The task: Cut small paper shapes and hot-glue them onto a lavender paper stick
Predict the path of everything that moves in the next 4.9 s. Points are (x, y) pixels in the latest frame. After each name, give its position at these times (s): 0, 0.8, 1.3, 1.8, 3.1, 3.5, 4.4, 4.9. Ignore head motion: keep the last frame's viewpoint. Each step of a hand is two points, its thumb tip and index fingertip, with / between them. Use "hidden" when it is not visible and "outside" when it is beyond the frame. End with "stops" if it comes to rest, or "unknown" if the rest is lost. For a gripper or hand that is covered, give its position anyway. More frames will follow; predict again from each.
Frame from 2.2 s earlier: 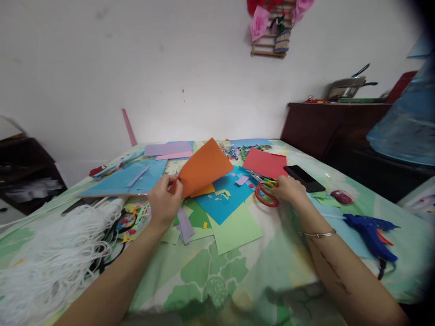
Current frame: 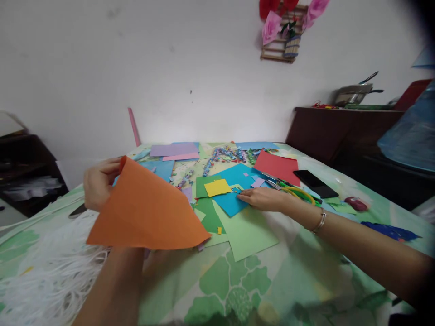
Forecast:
orange paper sheet: hidden (202, 194) (236, 200) (248, 237) (245, 233) (244, 233) (241, 227) (240, 227)
right hand: (249, 201)/(237, 198) (225, 254)/(223, 185) (277, 186)/(262, 179) (298, 276)/(277, 262) (292, 257)/(296, 263) stops

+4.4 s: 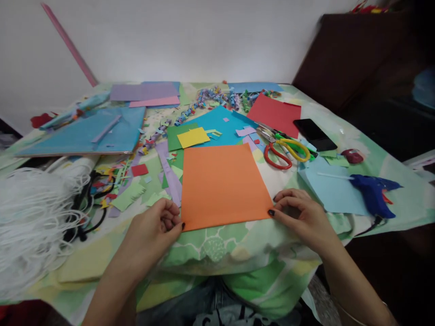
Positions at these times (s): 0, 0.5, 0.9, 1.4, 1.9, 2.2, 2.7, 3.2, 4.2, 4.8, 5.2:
left hand: (182, 222)/(178, 218) (180, 224)/(173, 224) (186, 222)/(209, 220) (210, 254)/(218, 232) (247, 270)/(240, 219) (245, 272)/(255, 215) (244, 254)/(252, 211) (221, 239)/(243, 216) (212, 270)/(224, 233) (191, 274)/(204, 239) (175, 281)/(189, 237)
right hand: (272, 208)/(275, 214) (272, 209)/(276, 214) (271, 209)/(276, 213) (272, 209)/(276, 213) (272, 209)/(276, 213) (273, 209)/(276, 214) (273, 208)/(276, 207) (246, 246)/(244, 214) (246, 255)/(236, 230) (266, 251)/(259, 225) (281, 247)/(274, 222)

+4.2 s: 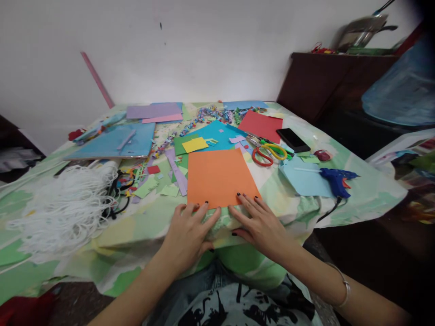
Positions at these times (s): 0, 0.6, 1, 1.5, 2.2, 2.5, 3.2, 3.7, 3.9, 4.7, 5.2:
left hand: (211, 241)/(220, 211) (196, 243)/(206, 215) (183, 249)/(194, 214) (176, 251)/(185, 215) (217, 208)/(213, 215) (215, 210)/(212, 216) (193, 214)/(185, 221) (187, 215)/(177, 222) (186, 215)/(177, 223) (198, 209)/(198, 196) (195, 207)/(191, 208)
right hand: (237, 228)/(230, 209) (253, 225)/(247, 205) (265, 222)/(259, 203) (270, 221)/(264, 203) (224, 208)/(227, 209) (229, 208)/(233, 208) (258, 204)/(263, 206) (266, 203)/(271, 205) (266, 203)/(271, 204) (274, 141)/(274, 140) (271, 145)/(272, 144)

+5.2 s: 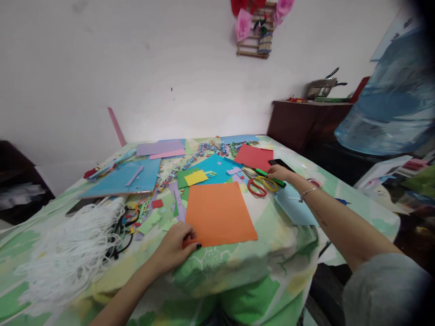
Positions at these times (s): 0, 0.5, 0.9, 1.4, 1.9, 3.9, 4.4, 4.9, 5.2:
orange paper sheet: (219, 214) (218, 213) (218, 209) (217, 206) (216, 212) (216, 212) (216, 206) stops
green utility knife: (268, 176) (278, 159) (297, 217) (318, 206) (330, 200) (333, 188) (290, 220) (292, 205) (286, 205)
pale blue paper sheet: (294, 206) (294, 206) (294, 206) (294, 206) (304, 204) (232, 158) stops
left hand: (196, 243)/(192, 243) (197, 240)/(193, 245) (209, 238)/(204, 243) (218, 229)/(216, 224) (291, 199)/(280, 195) (228, 153)/(222, 149) (237, 233)/(240, 229) (238, 225)/(247, 214) (243, 239)/(253, 223)
right hand: (265, 175)/(265, 174) (276, 166)/(276, 168) (295, 235)/(298, 222) (317, 218)/(323, 220) (331, 212)/(341, 215) (333, 199)/(341, 206) (298, 228)/(290, 217) (305, 211)/(296, 203) (295, 210)/(286, 202)

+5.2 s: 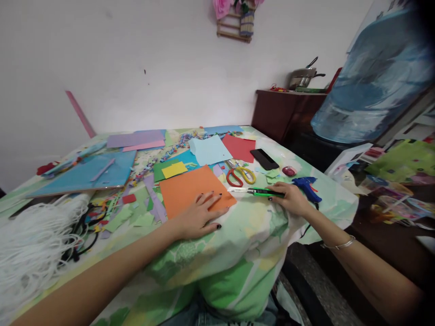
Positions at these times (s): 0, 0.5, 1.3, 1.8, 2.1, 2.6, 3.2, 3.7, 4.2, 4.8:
green utility knife: (262, 192) (261, 193) (261, 196) (261, 194) (263, 195) (263, 195) (265, 189) (258, 184) (231, 188) (233, 184)
left hand: (219, 228)/(229, 211) (219, 235)/(231, 205) (222, 209)/(236, 204) (222, 209)/(236, 203) (221, 210)/(234, 203) (221, 209)/(233, 201) (223, 209)/(234, 208) (224, 211)/(236, 208) (222, 215)/(234, 209) (225, 217)/(233, 207)
right hand: (270, 196)/(263, 189) (269, 193)/(261, 188) (273, 191)/(262, 190) (274, 192)/(263, 190) (275, 192)/(264, 190) (276, 193)/(264, 190) (280, 191)/(266, 184) (257, 193)/(256, 192) (234, 201)/(234, 197) (234, 201)/(237, 197)

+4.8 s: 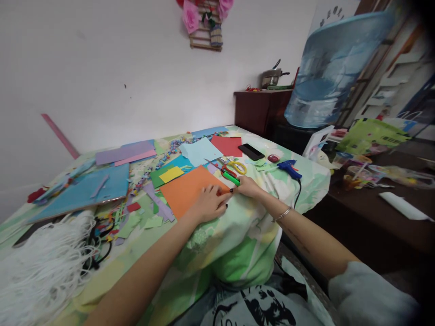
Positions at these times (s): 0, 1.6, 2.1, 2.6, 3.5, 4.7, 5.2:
green utility knife: (228, 177) (228, 175) (228, 176) (227, 176) (248, 185) (252, 185) (253, 185)
left hand: (226, 205)/(232, 195) (188, 236)/(200, 220) (187, 243)/(198, 222) (184, 247)/(195, 228) (223, 200)/(226, 197) (221, 200)/(229, 194) (222, 198)/(231, 190)
right hand: (232, 191)/(234, 187) (232, 186)/(234, 183) (232, 187)/(234, 184) (232, 187)/(233, 183) (258, 185)/(249, 181) (263, 181)/(251, 181) (262, 180)/(251, 180)

